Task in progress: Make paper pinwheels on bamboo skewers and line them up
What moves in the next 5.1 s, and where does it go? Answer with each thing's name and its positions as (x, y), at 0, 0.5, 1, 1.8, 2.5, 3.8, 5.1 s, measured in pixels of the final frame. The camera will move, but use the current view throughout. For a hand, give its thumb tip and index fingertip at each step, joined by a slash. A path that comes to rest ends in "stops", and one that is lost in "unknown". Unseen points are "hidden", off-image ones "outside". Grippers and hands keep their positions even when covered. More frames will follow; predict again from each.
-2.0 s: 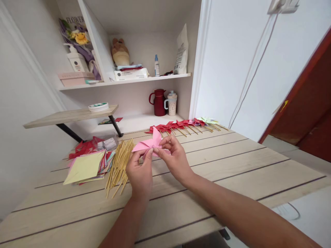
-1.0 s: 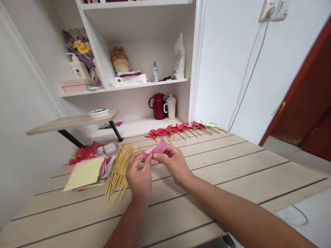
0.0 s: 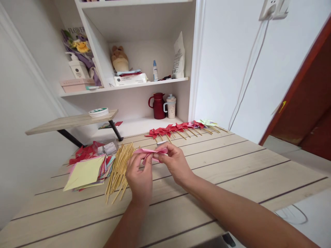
pink paper pinwheel: (154, 152) (154, 151) (156, 155) (159, 159) (159, 158) (158, 152) (157, 151)
left hand: (149, 155)/(150, 156) (150, 155)/(151, 155) (149, 157)/(155, 159) (150, 159)/(158, 158) (150, 159)/(156, 158) (151, 154)/(153, 155) (153, 153)/(156, 156)

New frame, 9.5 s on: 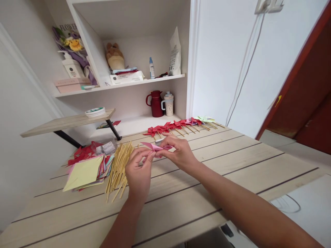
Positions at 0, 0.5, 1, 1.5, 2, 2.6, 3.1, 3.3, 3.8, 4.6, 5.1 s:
pink paper pinwheel: (156, 148) (156, 147) (157, 148) (157, 154) (157, 152) (156, 161) (154, 159) (155, 156) (155, 155) (156, 157) (157, 158)
left hand: (153, 152)/(155, 154) (152, 152)/(154, 154) (152, 154)/(153, 153) (148, 157)/(155, 156) (148, 157)/(154, 155) (147, 160)/(155, 158) (146, 161)/(154, 162) (147, 159)/(154, 162) (148, 155)/(153, 154) stops

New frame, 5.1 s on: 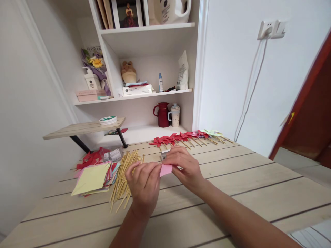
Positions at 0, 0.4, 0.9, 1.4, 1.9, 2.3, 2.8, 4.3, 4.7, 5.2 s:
pink paper pinwheel: (165, 169) (165, 168) (167, 168) (167, 169) (167, 165) (164, 161) (168, 172) (169, 155) stops
left hand: (157, 167)/(163, 167) (157, 167)/(163, 167) (159, 167)/(164, 166) (160, 168)/(164, 168) (164, 166)/(164, 165) (160, 166)/(156, 156) (160, 168)/(163, 168) (135, 163)/(137, 163) (134, 165)/(137, 164) (134, 168)/(138, 169)
right hand: (167, 163)/(163, 165) (169, 162)/(164, 166) (171, 160)/(165, 165) (171, 161)/(164, 165) (169, 159)/(165, 163) (168, 156)/(167, 155) (170, 163)/(165, 166) (171, 154)/(172, 154) stops

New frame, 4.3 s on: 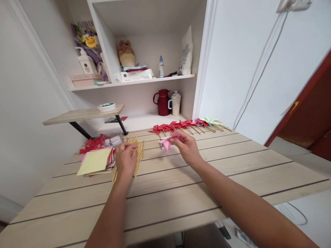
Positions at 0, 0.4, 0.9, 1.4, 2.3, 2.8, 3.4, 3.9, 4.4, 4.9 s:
pink paper pinwheel: (168, 141) (168, 140) (168, 141) (168, 141) (168, 142) (169, 141) (167, 142) (172, 136) (173, 135) (172, 132)
bamboo skewer: hidden hidden hidden hidden hidden hidden (127, 176) (152, 180) (164, 176) (163, 158)
left hand: (135, 149)/(137, 148) (134, 150)/(137, 150) (134, 153)/(138, 154) (134, 154)/(135, 157) (117, 177)/(117, 181) (123, 180)/(123, 184) (122, 180)/(120, 185) (147, 182)/(147, 183) (155, 180)/(158, 183) (161, 161)/(162, 163)
right hand: (170, 140)/(170, 140) (171, 139)/(171, 139) (170, 140)/(170, 140) (170, 141)/(170, 141) (170, 140)/(170, 139) (171, 140)/(171, 140) (169, 141)/(169, 141) (173, 135)/(173, 135) stops

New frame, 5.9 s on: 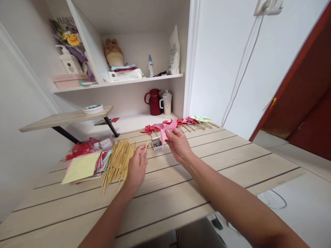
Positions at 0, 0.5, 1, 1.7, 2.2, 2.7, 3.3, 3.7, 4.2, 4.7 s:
pink paper pinwheel: (166, 130) (151, 157) (161, 143) (149, 163) (151, 163) (155, 163) (162, 162) (155, 166) (153, 165) (154, 163)
bamboo skewer: (144, 151) (138, 154) (130, 157) (133, 153) (139, 157) (141, 157) (142, 162) (146, 161) (146, 160) (146, 157)
left hand: (146, 150)/(149, 148) (145, 157)/(148, 152) (131, 151)/(136, 148) (136, 153)/(141, 153) (144, 159)/(147, 157) (139, 161)/(145, 165) (140, 166)/(147, 168) (145, 169)/(151, 176) (146, 167)/(147, 179) (146, 162)/(147, 175)
right hand: (166, 131)/(167, 130) (157, 149)/(153, 153) (162, 140)/(163, 139) (154, 156)/(149, 159) (156, 154)/(151, 158) (162, 156)/(155, 158) (165, 157)/(161, 157) (159, 160)/(155, 161) (156, 159)/(155, 161) (157, 155)/(156, 158)

